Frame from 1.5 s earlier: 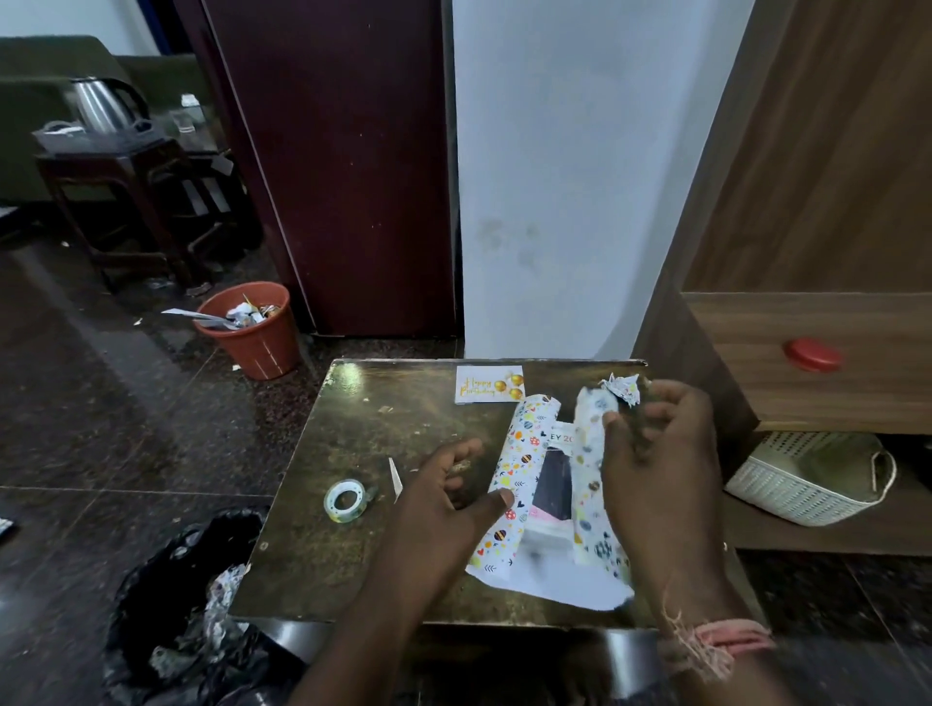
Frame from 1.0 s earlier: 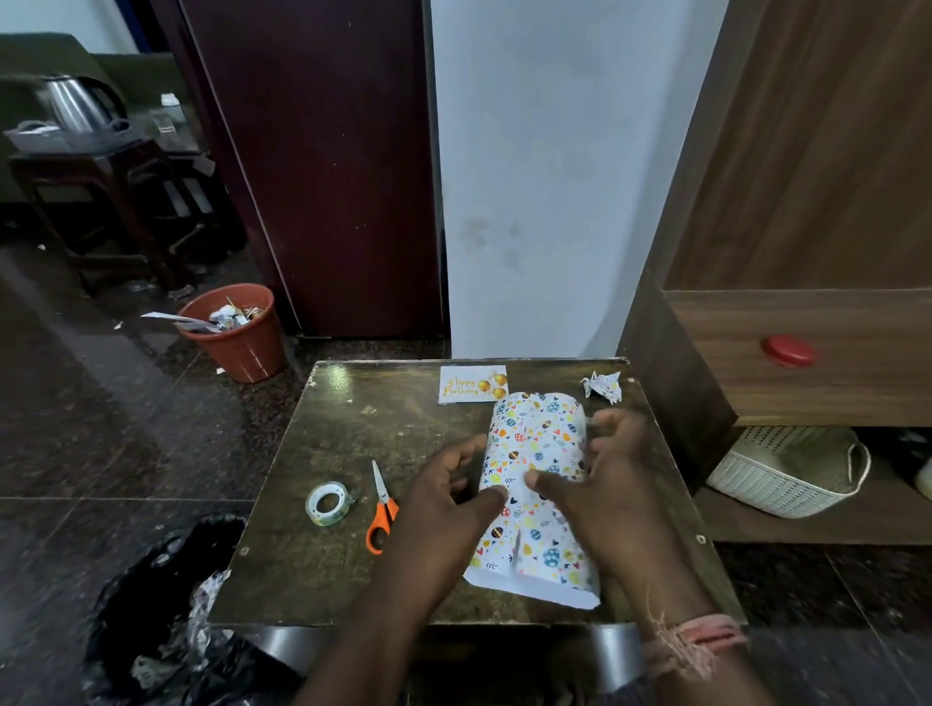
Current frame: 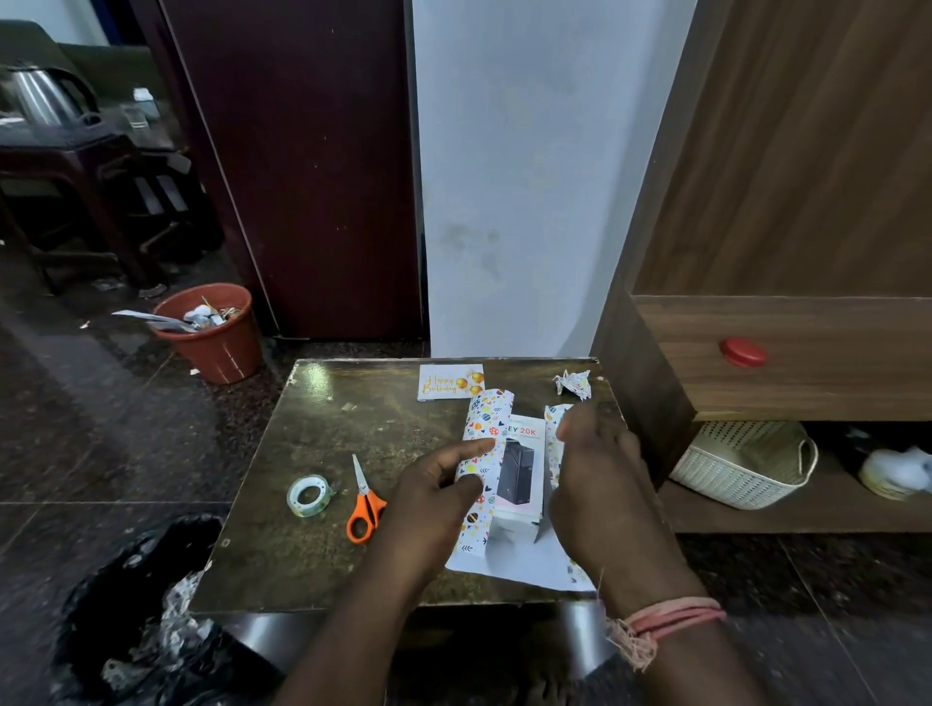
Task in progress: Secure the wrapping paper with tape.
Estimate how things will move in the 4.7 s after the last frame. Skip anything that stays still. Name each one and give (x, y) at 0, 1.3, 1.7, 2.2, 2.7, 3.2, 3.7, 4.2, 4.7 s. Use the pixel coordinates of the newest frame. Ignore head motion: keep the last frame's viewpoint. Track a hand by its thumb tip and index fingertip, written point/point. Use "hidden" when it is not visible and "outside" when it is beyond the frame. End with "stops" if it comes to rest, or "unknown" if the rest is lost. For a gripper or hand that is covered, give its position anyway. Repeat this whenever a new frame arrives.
colorful patterned wrapping paper: (513, 498) (493, 496) (488, 495) (486, 490) (482, 484) (478, 481) (470, 484) (468, 477) (463, 472)
small white product box: (517, 475) (499, 467) (495, 466) (502, 464) (503, 462) (498, 459) (490, 457) (487, 455) (480, 454)
left hand: (472, 481)/(495, 443) (479, 485)/(479, 450) (500, 493)/(478, 446) (466, 466)/(463, 457) (484, 463)/(458, 448) (480, 467)/(448, 444) (488, 475)/(466, 457) (485, 458)/(446, 429) (468, 456)/(457, 446)
right hand: (586, 488)/(567, 427) (506, 458)/(522, 456) (495, 465)/(523, 457) (507, 462)/(534, 460) (501, 464)/(527, 442) (500, 463)/(529, 451) (497, 469)/(532, 456) (491, 461)/(524, 455) (490, 471)/(516, 461)

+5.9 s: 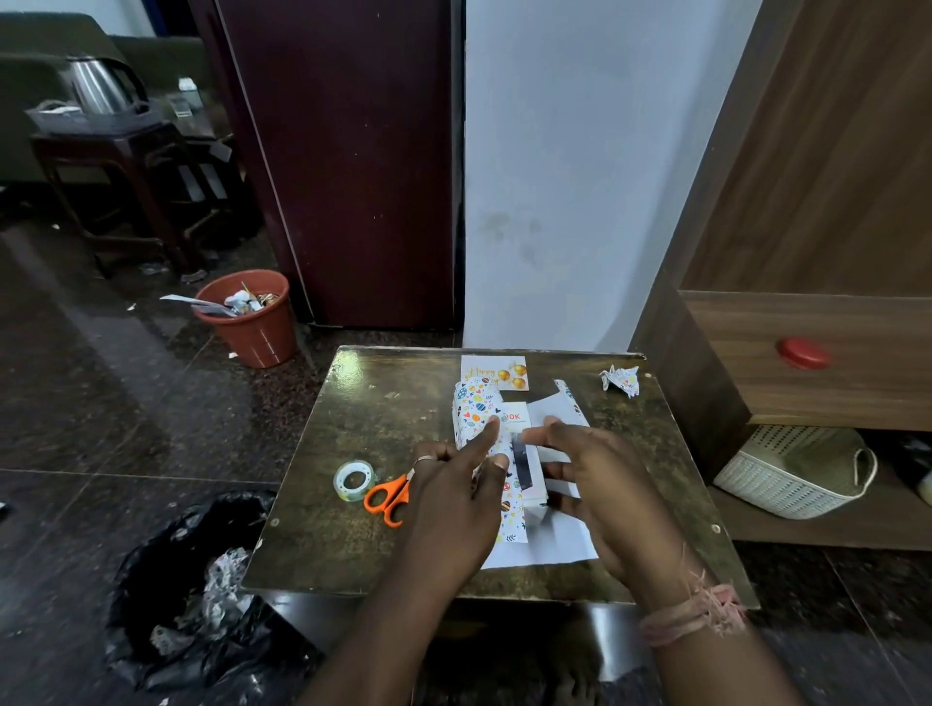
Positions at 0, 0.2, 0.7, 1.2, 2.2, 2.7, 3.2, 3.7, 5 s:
colorful patterned wrapping paper: (514, 480) (511, 480) (504, 476) (501, 480) (493, 486) (498, 480) (502, 480) (501, 480) (470, 471)
small white product box: (524, 463) (525, 463) (524, 465) (521, 466) (507, 424) (519, 466) (519, 468) (520, 461) (518, 458)
left hand: (493, 453)/(498, 413) (481, 460)/(499, 414) (497, 459)/(491, 415) (499, 458)/(495, 423) (491, 464)/(502, 426) (500, 457)/(497, 433) (499, 460)/(495, 434) (499, 459)/(502, 439) (375, 506)/(347, 435)
right hand: (540, 427)/(516, 442) (524, 445)/(517, 446) (513, 438)/(510, 455) (518, 445)/(516, 470) (501, 444)/(513, 469) (523, 443)/(515, 456) (517, 439)/(520, 453) (541, 442)/(526, 443) (526, 391)/(519, 415)

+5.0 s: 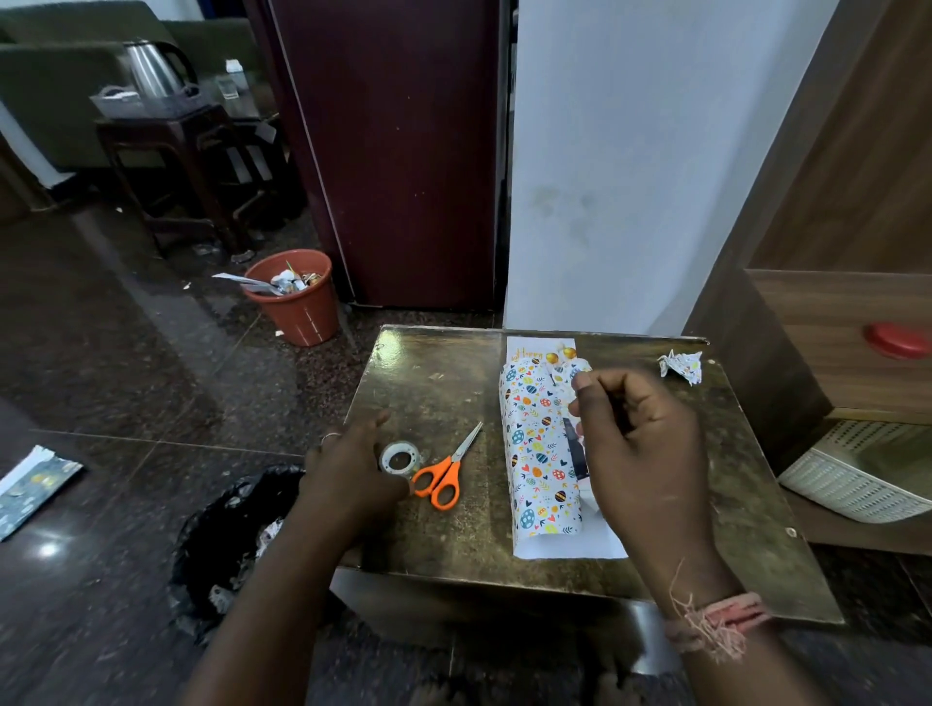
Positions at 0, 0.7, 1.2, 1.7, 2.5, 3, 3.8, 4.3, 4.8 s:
roll of clear tape: (400, 460) (453, 422) (482, 430) (472, 437) (477, 432) (453, 434) (446, 449) (341, 458) (328, 460)
orange-handled scissors: (447, 470) (447, 470) (447, 470) (447, 470) (447, 470) (447, 470) (447, 470) (409, 482) (377, 491)
small piece of clear tape: hidden hidden hidden hidden hidden hidden (474, 432) (397, 407) (389, 409)
left hand: (421, 489)/(392, 416) (449, 448)/(463, 392) (475, 441)/(496, 407) (469, 420)/(501, 436) (479, 430)/(505, 422) (491, 430)/(476, 438) (464, 448)/(495, 437) (368, 431)/(401, 420) (363, 432)/(395, 424)
right hand: (586, 377)/(577, 403) (526, 403)/(517, 403) (507, 421)/(501, 416) (522, 423)/(511, 428) (506, 411)/(514, 404) (527, 409)/(527, 422) (505, 417)/(502, 424) (419, 455)/(432, 479) (416, 492)/(423, 483)

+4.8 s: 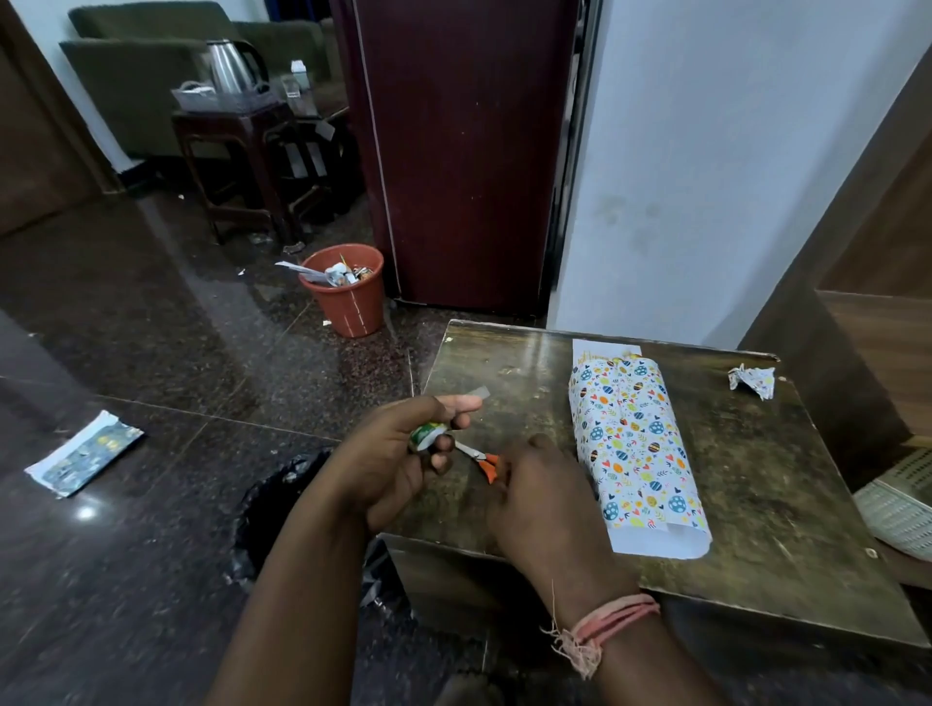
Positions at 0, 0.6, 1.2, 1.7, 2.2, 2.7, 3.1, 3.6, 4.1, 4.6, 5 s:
roll of clear tape: (428, 435) (422, 427) (439, 412) (455, 420) (455, 425) (437, 401) (466, 409) (481, 414) (478, 427) (495, 422) (508, 418)
orange-handled scissors: (488, 464) (492, 437) (504, 464) (519, 454) (516, 450) (517, 458) (518, 453) (510, 465) (518, 460) stops
small piece of clear tape: (478, 395) (471, 387) (488, 385) (509, 395) (513, 402) (452, 364) (483, 366) (500, 367) (519, 378) (523, 367) (515, 374)
left hand: (454, 414)/(482, 410) (451, 403)/(480, 400) (454, 381)/(492, 398) (474, 391)/(510, 411) (474, 397)/(513, 413) (435, 371)/(462, 370) (464, 390)/(487, 376) (499, 396)/(503, 378) (503, 424)/(524, 384) (525, 409)/(524, 374) (513, 402)/(518, 379)
right hand: (497, 476)/(501, 469) (495, 452)/(497, 492) (479, 493)/(482, 519) (519, 494)/(494, 513) (503, 483)/(496, 500) (510, 474)/(520, 511) (531, 485)/(522, 492) (513, 470)/(519, 470) (515, 418)/(507, 419) (536, 407)/(525, 421) (555, 406)/(562, 398)

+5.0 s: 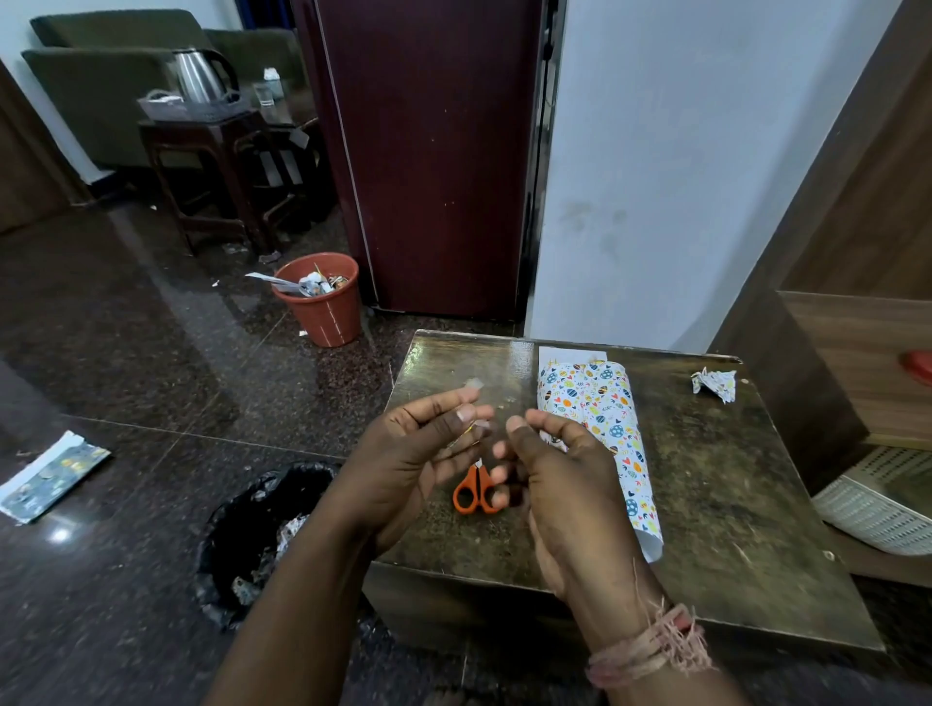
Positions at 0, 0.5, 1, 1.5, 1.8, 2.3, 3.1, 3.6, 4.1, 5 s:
colorful patterned wrapping paper: (609, 443) (609, 443) (603, 450) (635, 465) (640, 465) (634, 455) (636, 471) (630, 460) stops
small white product box: hidden hidden hidden (624, 443) (631, 443) (630, 444) (629, 444) (628, 442) (635, 494) (629, 443)
roll of clear tape: (463, 434) (435, 452) (432, 459) stops
small piece of clear tape: (472, 387) hidden hidden hidden hidden hidden (617, 452) (614, 462) stops
left hand: (468, 417)/(477, 392) (465, 460)/(436, 398) (547, 442)/(554, 400) (569, 474)/(570, 404) (600, 437)/(611, 412) (588, 451)/(605, 431) (590, 476)/(624, 461) (608, 489)/(631, 466) stops
right hand: (510, 419)/(520, 411) (520, 416)/(515, 411) (564, 548)/(600, 387) (678, 478)/(674, 394) (732, 476)/(700, 451) (599, 507)/(599, 408) (702, 459)/(718, 472) (672, 474)/(637, 441) (630, 468)/(614, 451) (652, 462)/(650, 395)

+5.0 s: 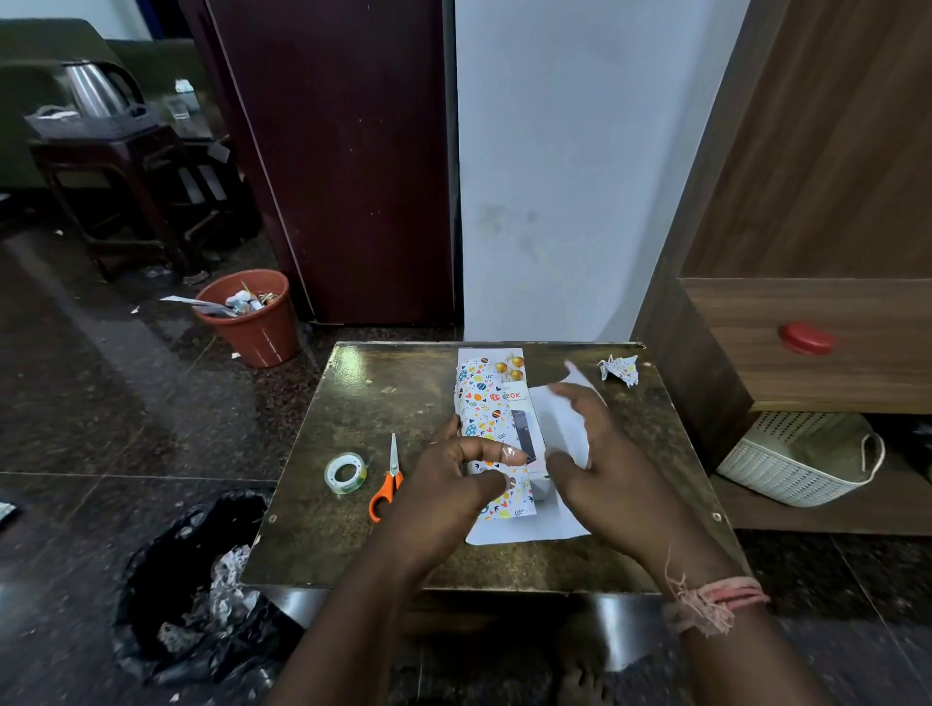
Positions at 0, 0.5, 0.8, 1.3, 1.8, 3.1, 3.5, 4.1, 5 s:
colorful patterned wrapping paper: (515, 451) (514, 452) (515, 452) (513, 452) (511, 453) (508, 452) (482, 449) stops
roll of clear tape: (345, 473) (345, 473) (345, 473) (345, 473) (345, 473) (345, 473) (349, 471) (371, 443) (423, 448)
left hand: (509, 479)/(531, 460) (504, 478)/(529, 464) (507, 479)/(526, 463) (506, 480)/(524, 463) (511, 451)/(516, 462) (494, 457)/(472, 421) (363, 466)/(350, 420) (380, 472)/(379, 414) (436, 458)/(442, 441)
right hand: (550, 450)/(544, 387) (530, 465)/(522, 448) (546, 456)/(519, 445) (534, 446)/(538, 463) (532, 448)/(543, 466) (549, 440)/(549, 461) (567, 397)/(560, 405) (482, 412)/(478, 429) (459, 422)/(456, 429)

